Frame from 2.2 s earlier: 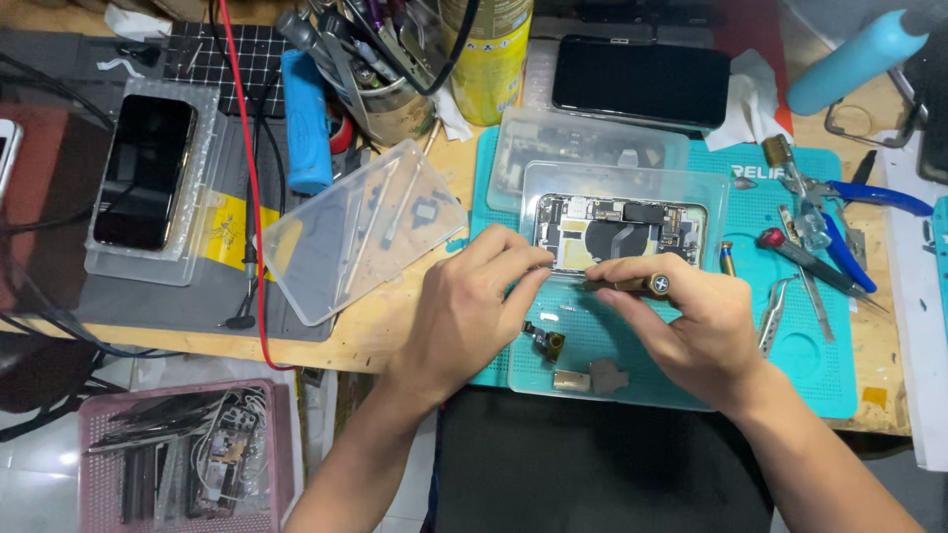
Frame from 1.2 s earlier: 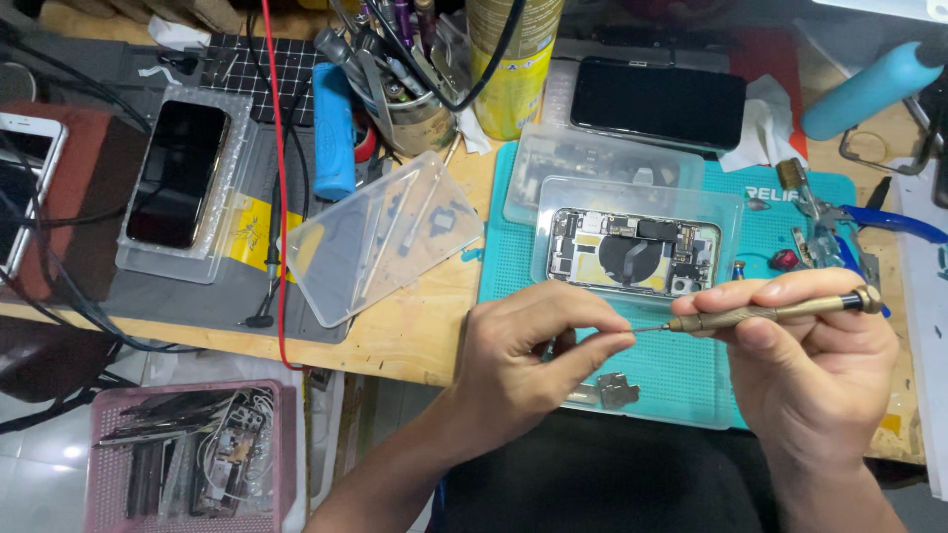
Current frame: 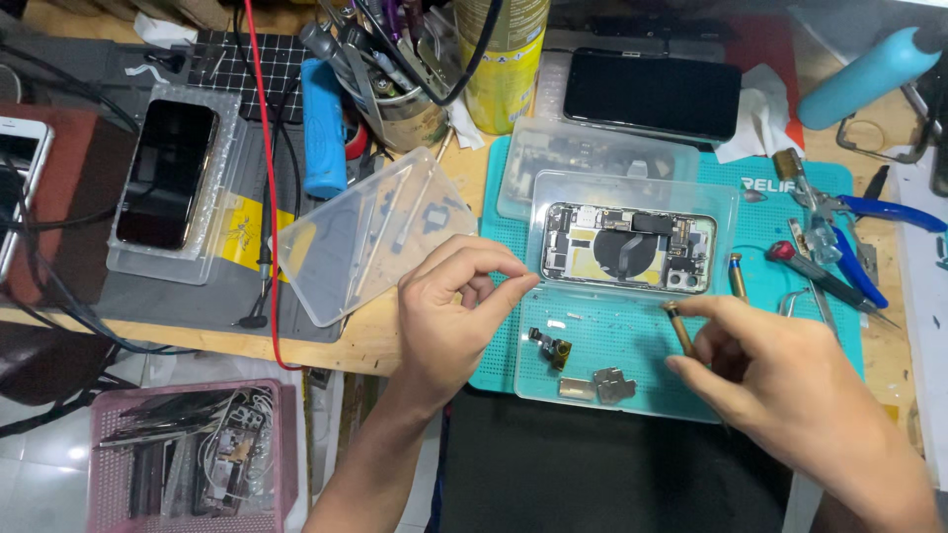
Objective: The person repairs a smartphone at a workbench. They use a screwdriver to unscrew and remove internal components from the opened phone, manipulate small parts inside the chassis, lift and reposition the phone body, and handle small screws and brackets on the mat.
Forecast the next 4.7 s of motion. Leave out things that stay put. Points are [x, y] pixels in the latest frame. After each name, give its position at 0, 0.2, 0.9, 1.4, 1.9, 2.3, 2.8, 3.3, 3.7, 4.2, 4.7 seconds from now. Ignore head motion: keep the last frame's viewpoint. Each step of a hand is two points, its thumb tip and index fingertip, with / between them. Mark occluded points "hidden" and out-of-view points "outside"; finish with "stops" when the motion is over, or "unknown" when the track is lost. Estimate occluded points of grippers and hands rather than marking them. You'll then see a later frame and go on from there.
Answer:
brass screwdriver with blue collar: [738, 284] [738, 284] [738, 284] [734, 285] [827, 284] [767, 298] [715, 281] [718, 300] [713, 302] [698, 304] [687, 265]
left hand: [528, 281]/[520, 272] [526, 284]/[515, 274] [619, 312]/[622, 301] [605, 298]/[597, 287] [593, 292]/[594, 282] [592, 289]/[588, 278] [582, 296]/[572, 289] [599, 308]/[587, 302] [598, 310]/[587, 304] [599, 305]/[587, 303] [595, 304]/[562, 230]
right hand: [672, 369]/[683, 319] [661, 371]/[667, 328] [732, 308]/[745, 297] [698, 296]/[714, 282] [799, 279]/[798, 254] [729, 294]/[775, 258] [728, 284]/[795, 206] [718, 302]/[787, 244] [707, 309]/[766, 254] [693, 307]/[752, 265] [689, 271]/[746, 222]

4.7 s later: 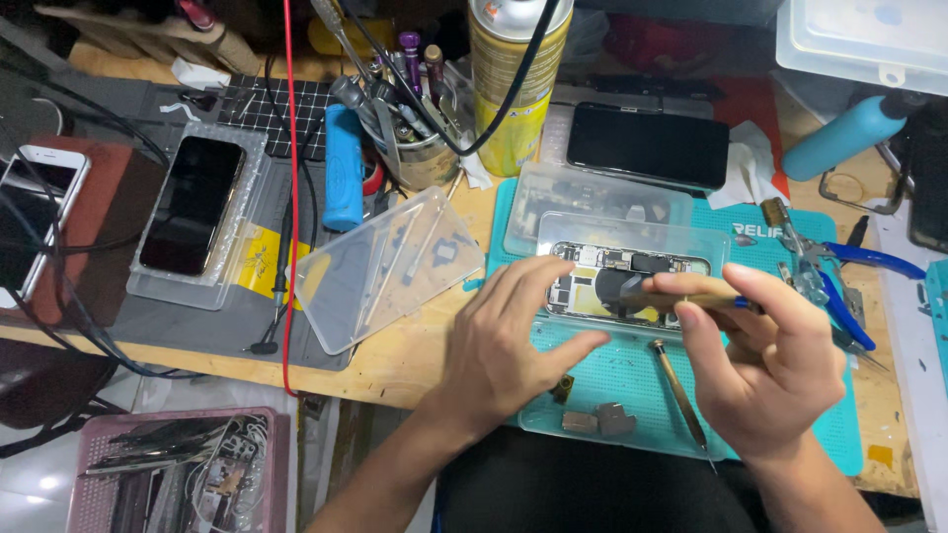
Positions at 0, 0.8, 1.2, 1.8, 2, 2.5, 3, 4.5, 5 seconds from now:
brass screwdriver with blue collar: [684, 301] [616, 254] [612, 253] [602, 251] [613, 243] [634, 247] [726, 237] [703, 250] [693, 217]
left hand: [596, 337]/[564, 265] [584, 335]/[595, 216] [586, 332]/[592, 212] [586, 332]/[589, 216] [586, 330]/[592, 215] [586, 332]/[584, 213] [590, 337]/[587, 229] [580, 335]/[593, 253] [570, 336]/[580, 219]
right hand: [685, 308]/[737, 263] [621, 260]/[626, 220] [619, 258]/[623, 216] [607, 264]/[605, 210] [603, 255]/[613, 198] [622, 257]/[655, 195] [705, 241]/[765, 191] [685, 253]/[747, 206] [667, 238]/[730, 164]

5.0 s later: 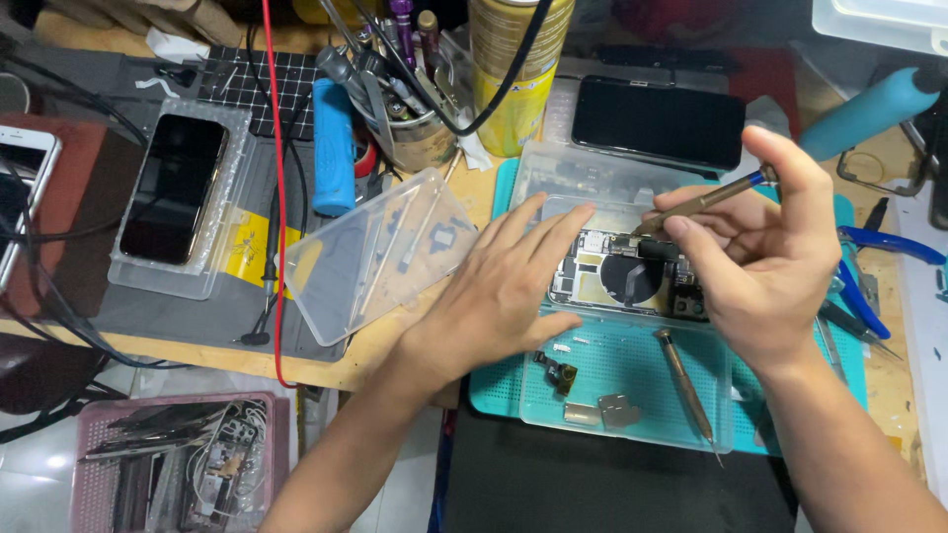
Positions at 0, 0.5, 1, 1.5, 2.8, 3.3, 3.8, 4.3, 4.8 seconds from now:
brass screwdriver with blue collar: [704, 201] [603, 274] [590, 279] stops
right hand: [676, 224]/[746, 145] [591, 292]/[606, 230] [584, 298]/[591, 240] [587, 300]/[595, 241] [585, 299]/[584, 253] [589, 297]/[592, 248] stops

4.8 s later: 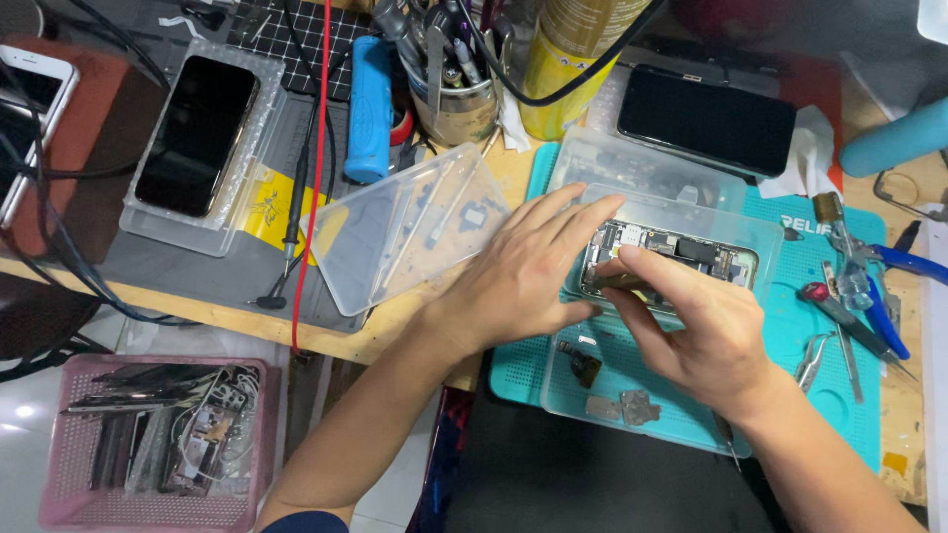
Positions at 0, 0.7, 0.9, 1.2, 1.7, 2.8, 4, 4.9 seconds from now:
brass screwdriver with blue collar: [613, 278] [613, 279] [611, 278] [601, 275] [597, 277] [601, 278] [595, 277] [589, 287]
left hand: [592, 314]/[618, 196] [593, 315]/[618, 195] [592, 315]/[619, 195] [594, 311]/[619, 192] [588, 312]/[616, 196] [590, 308]/[607, 255] stops
right hand: [609, 296]/[626, 246] [609, 294]/[623, 245] [608, 296]/[621, 248] [596, 296]/[608, 250] [608, 291]/[602, 250] [610, 286]/[609, 248] [596, 287]/[598, 249] [605, 308]/[596, 270]

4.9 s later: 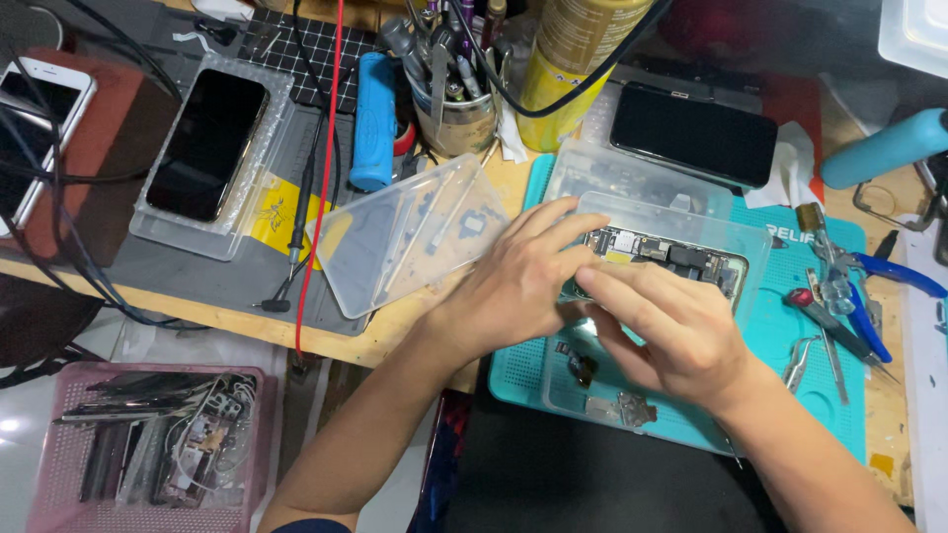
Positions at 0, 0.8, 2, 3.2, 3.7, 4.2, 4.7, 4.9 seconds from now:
brass screwdriver with blue collar: [585, 292] [601, 284] [614, 285] [761, 310] [794, 336] [780, 348] [774, 353] [786, 357]
left hand: [583, 305]/[598, 261] [580, 312]/[594, 270] [584, 315]/[599, 262] [659, 349]/[652, 307] [651, 336]/[647, 326] [654, 334]/[642, 326] [637, 336]/[639, 328] [628, 345]/[617, 340]
right hand: [600, 312]/[592, 274] [597, 298]/[607, 251] [605, 300]/[628, 248] [724, 319]/[827, 266] [754, 336]/[862, 306] [748, 353]/[876, 322] [737, 358]/[865, 325] [744, 359]/[877, 327]

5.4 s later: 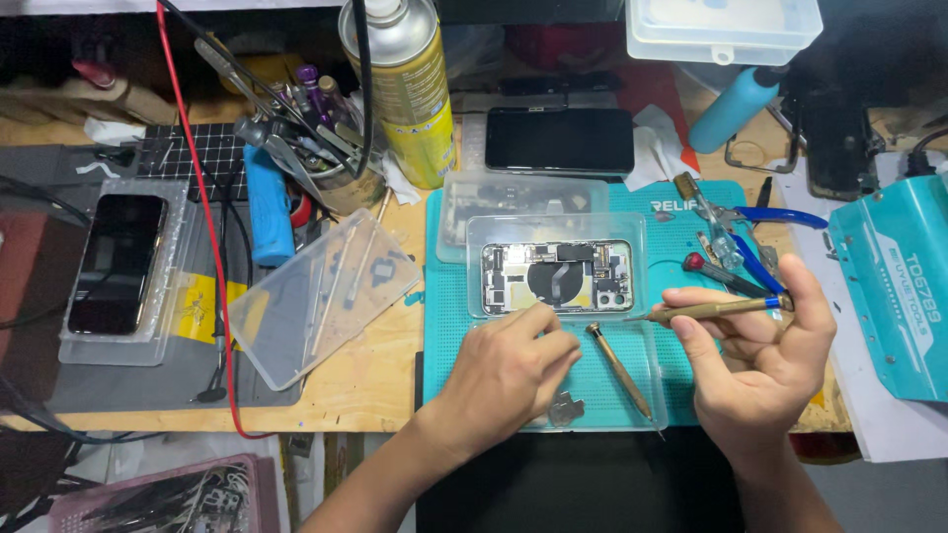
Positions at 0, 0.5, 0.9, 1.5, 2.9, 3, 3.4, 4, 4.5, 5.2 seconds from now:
brass screwdriver with blue collar: [714, 309] [719, 311] [724, 312] [725, 308] [701, 290] [704, 290] [707, 293] [706, 292] [672, 285] [660, 271]
left hand: [575, 358]/[567, 352] [593, 372]/[571, 368] [600, 387]/[575, 376] [579, 300]/[584, 252] [591, 336]/[603, 286] [589, 334]/[601, 288] [587, 331]/[608, 280] [589, 332]/[600, 289] stops
right hand: [687, 320]/[784, 255] [694, 321]/[790, 260] [696, 320]/[792, 267] [698, 318]/[796, 263] [680, 292]/[694, 269] [683, 293]/[696, 272] [686, 295]/[703, 274] [682, 296]/[702, 273] [654, 286]/[667, 264] [633, 273]/[669, 246]

